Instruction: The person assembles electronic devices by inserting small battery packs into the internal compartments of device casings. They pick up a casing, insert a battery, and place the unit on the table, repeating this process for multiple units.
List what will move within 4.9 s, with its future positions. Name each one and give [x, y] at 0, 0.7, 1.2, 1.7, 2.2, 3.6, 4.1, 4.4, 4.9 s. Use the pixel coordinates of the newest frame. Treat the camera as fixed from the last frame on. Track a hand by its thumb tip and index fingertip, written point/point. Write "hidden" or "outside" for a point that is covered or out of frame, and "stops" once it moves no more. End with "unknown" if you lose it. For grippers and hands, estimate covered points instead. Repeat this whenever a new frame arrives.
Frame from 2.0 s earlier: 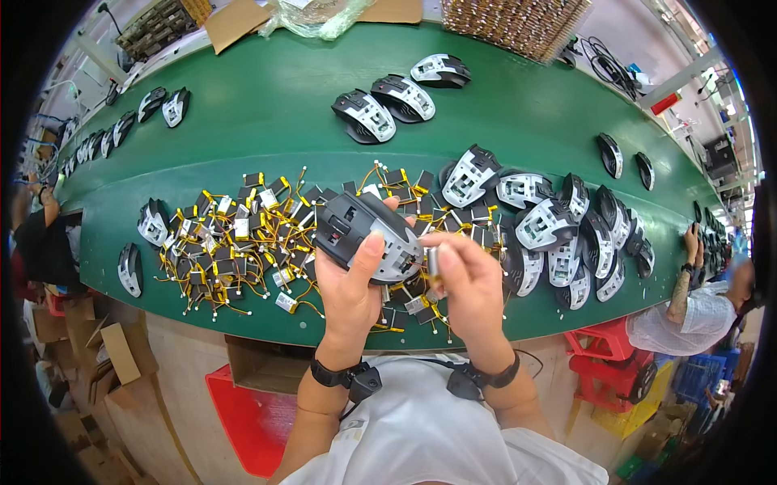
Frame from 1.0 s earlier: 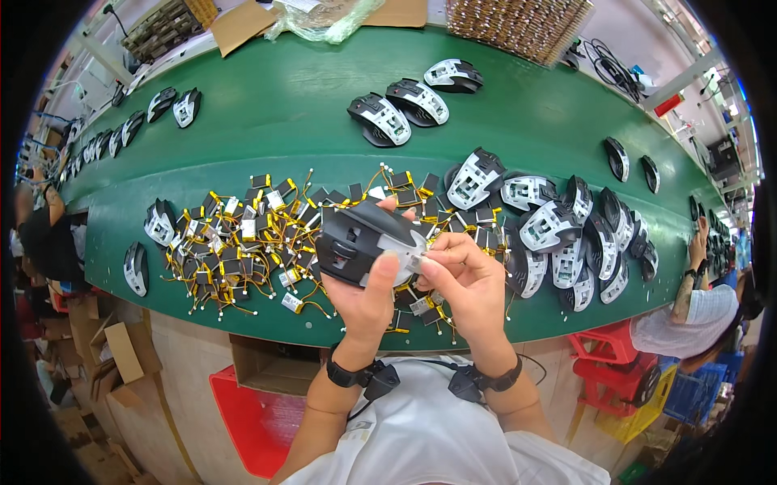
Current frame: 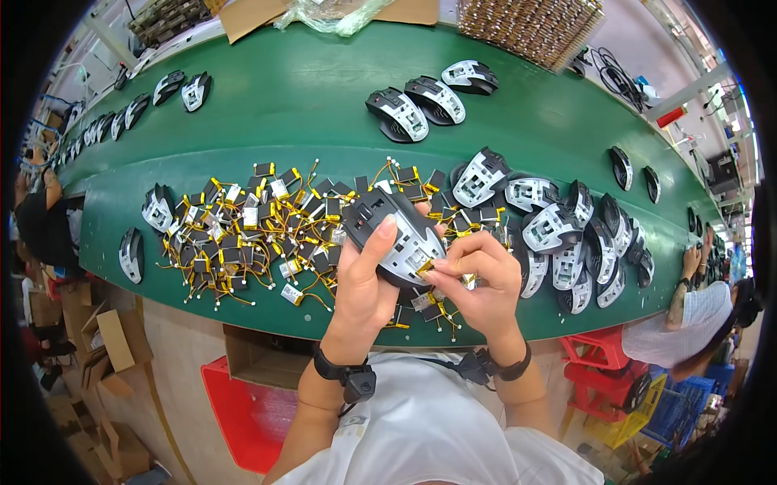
black and silver mouse casing: [392, 236] [384, 241] [413, 244] [427, 268] [472, 295] [398, 245] [392, 242] [403, 245] [507, 199]
small battery pack with yellow tape and wires: [419, 262] [413, 257] [460, 282] [479, 322] [469, 321] [415, 268] [416, 261] [435, 259] hidden
left hand: [384, 220]/[407, 199] [373, 225]/[384, 203] [376, 224]/[403, 208] [391, 235]/[414, 222] [437, 246]/[452, 212] [353, 212]/[389, 187] [342, 218]/[374, 184] [349, 223]/[381, 185] [478, 164]/[480, 156]
right hand: [428, 272]/[439, 262] [430, 279]/[433, 267] [439, 289]/[454, 225] [440, 306]/[443, 247] [477, 331]/[480, 233] [434, 294]/[432, 276] [421, 292]/[421, 273] [426, 301]/[433, 277] [517, 244]/[531, 235]

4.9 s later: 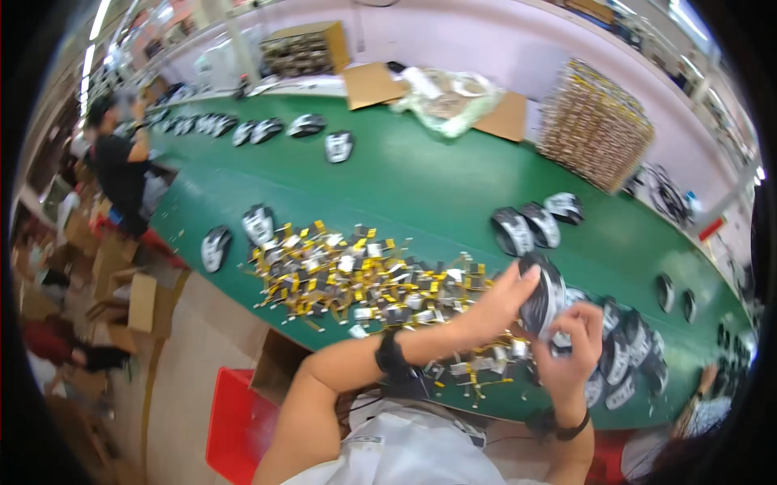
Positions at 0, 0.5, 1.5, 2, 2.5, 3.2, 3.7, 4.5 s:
black and silver mouse casing: [541, 295] [628, 245] [637, 258] stops
black and silver mouse casing: [562, 207] [571, 207] [421, 163] [413, 149] [420, 240] [470, 303] [457, 310] [466, 336]
black and silver mouse casing: [540, 224] [535, 211] [432, 169] stops
small battery pack with yellow tape and wires: hidden hidden hidden hidden [511, 324] [489, 355] [483, 356] [493, 356]
left hand: [527, 268]/[531, 263] [562, 240]/[569, 197] [396, 174]/[423, 159] [415, 164]/[409, 132] [378, 185]/[439, 191] [444, 301]/[462, 290] [453, 310]/[458, 289] [461, 338]/[481, 319]
right hand: [544, 331]/[554, 324] [631, 257]/[632, 249] [627, 374]/[637, 359] [561, 355]/[568, 336] [515, 334]/[519, 318] [501, 337]/[494, 329] [497, 340]/[493, 336] [503, 341]/[508, 335]

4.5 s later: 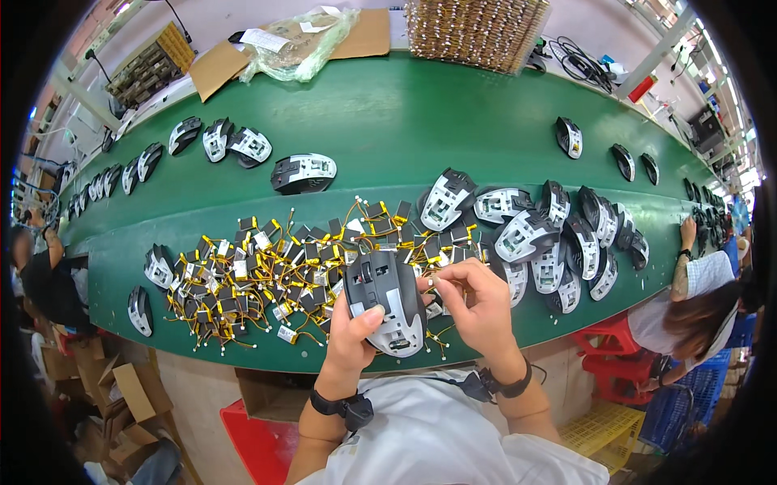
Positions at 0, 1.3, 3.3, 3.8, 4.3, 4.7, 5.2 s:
black and silver mouse casing: [385, 303] [393, 291] [372, 286] [372, 279] [359, 286] [357, 298] [351, 311]
small battery pack with yellow tape and wires: [433, 306] hidden [420, 338] [427, 317] [409, 311] stops
left hand: [378, 311]/[401, 270] [361, 274]/[414, 266] [327, 291]/[358, 231] [321, 281]/[386, 248] [325, 307]/[326, 238] [323, 336]/[314, 249] [316, 338]/[304, 258]
right hand: [439, 284]/[441, 276] [430, 329]/[426, 321] [414, 328]/[402, 328] [429, 311]/[419, 288] [409, 306]/[412, 297] [427, 297]/[426, 298] [430, 303]/[414, 299]

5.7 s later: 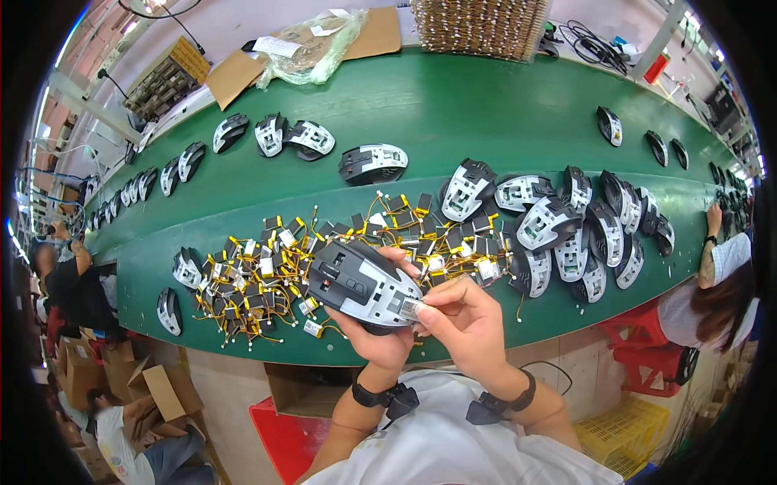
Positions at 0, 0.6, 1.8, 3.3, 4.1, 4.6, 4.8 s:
black and silver mouse casing: [365, 285] [371, 287] [393, 269] [433, 261] [503, 181] [536, 141] [536, 141]
black and silver mouse casing: [373, 164] [373, 164] [373, 164] [373, 164] [396, 137] [286, 215] [304, 251]
small battery pack with yellow tape and wires: [412, 309] [414, 311] [415, 289] [447, 297] [514, 200] [542, 152] [542, 152]
left hand: [320, 305]/[367, 248] [328, 311]/[364, 245] [349, 265]/[405, 238] [387, 241]/[433, 226] [414, 153]/[391, 129] [252, 198]/[300, 186] [272, 240]/[308, 220]
right hand: [422, 312]/[426, 300] [425, 314]/[430, 312] [427, 311]/[428, 298] [433, 322]/[455, 209] [491, 141]/[486, 123] [380, 196]/[382, 193] [358, 183]/[358, 184]

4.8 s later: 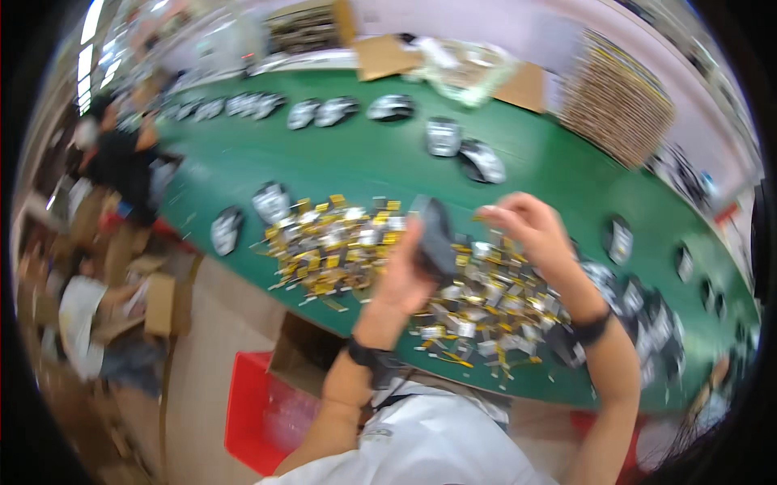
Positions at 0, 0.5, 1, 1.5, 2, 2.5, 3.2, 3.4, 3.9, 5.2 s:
black and silver mouse casing: [433, 241] [488, 295] [497, 302] [508, 298] [532, 303] [526, 315] [505, 284] [505, 291] [504, 298] [514, 292]
small battery pack with yellow tape and wires: [494, 242] hidden hidden hidden hidden hidden [492, 329] [503, 345] hidden hidden
left hand: [403, 217]/[436, 217] [496, 284]/[510, 266] [467, 305]/[497, 289] [468, 280]/[499, 280] [500, 293]/[526, 279] [479, 315]/[508, 289] [456, 288]/[478, 231] [455, 268]/[497, 249] [464, 266]/[508, 273] [472, 265]/[525, 274]
right hand: [500, 211]/[495, 211] [542, 284]/[543, 277] [521, 310]/[530, 310] [529, 318]/[539, 313] [535, 337]/[544, 331] [537, 321]/[536, 319] [495, 330]/[493, 327] [511, 340]/[517, 334] [514, 348]/[515, 330] [512, 358]/[512, 342]

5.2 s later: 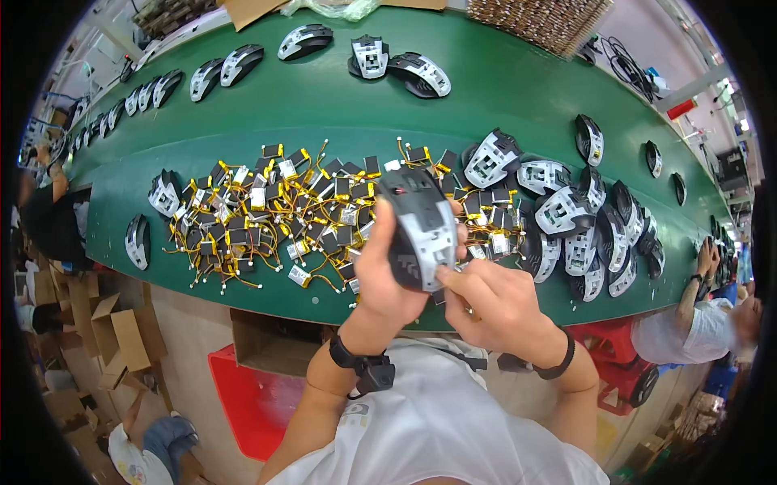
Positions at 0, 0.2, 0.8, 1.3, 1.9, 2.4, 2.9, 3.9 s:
black and silver mouse casing: [418, 229] [400, 228] [399, 228] [393, 224] [378, 237] [386, 231] [403, 222] [392, 219]
small battery pack with yellow tape and wires: hidden [477, 284] [477, 261] [438, 276] [423, 269] [418, 267] [427, 268] [419, 238]
left hand: [368, 198]/[443, 191] [338, 207]/[410, 164] [339, 210]/[405, 164] [336, 213]/[397, 161] [321, 268]/[352, 168] [333, 263]/[372, 161] [352, 207]/[417, 166] [348, 204]/[402, 176]
right hand: [457, 296]/[450, 279] [463, 298]/[480, 255] [492, 258]/[482, 231] [433, 277]/[447, 252] [439, 274]/[436, 260] [433, 273]/[434, 259] [434, 286]/[447, 264] [423, 281]/[429, 250]

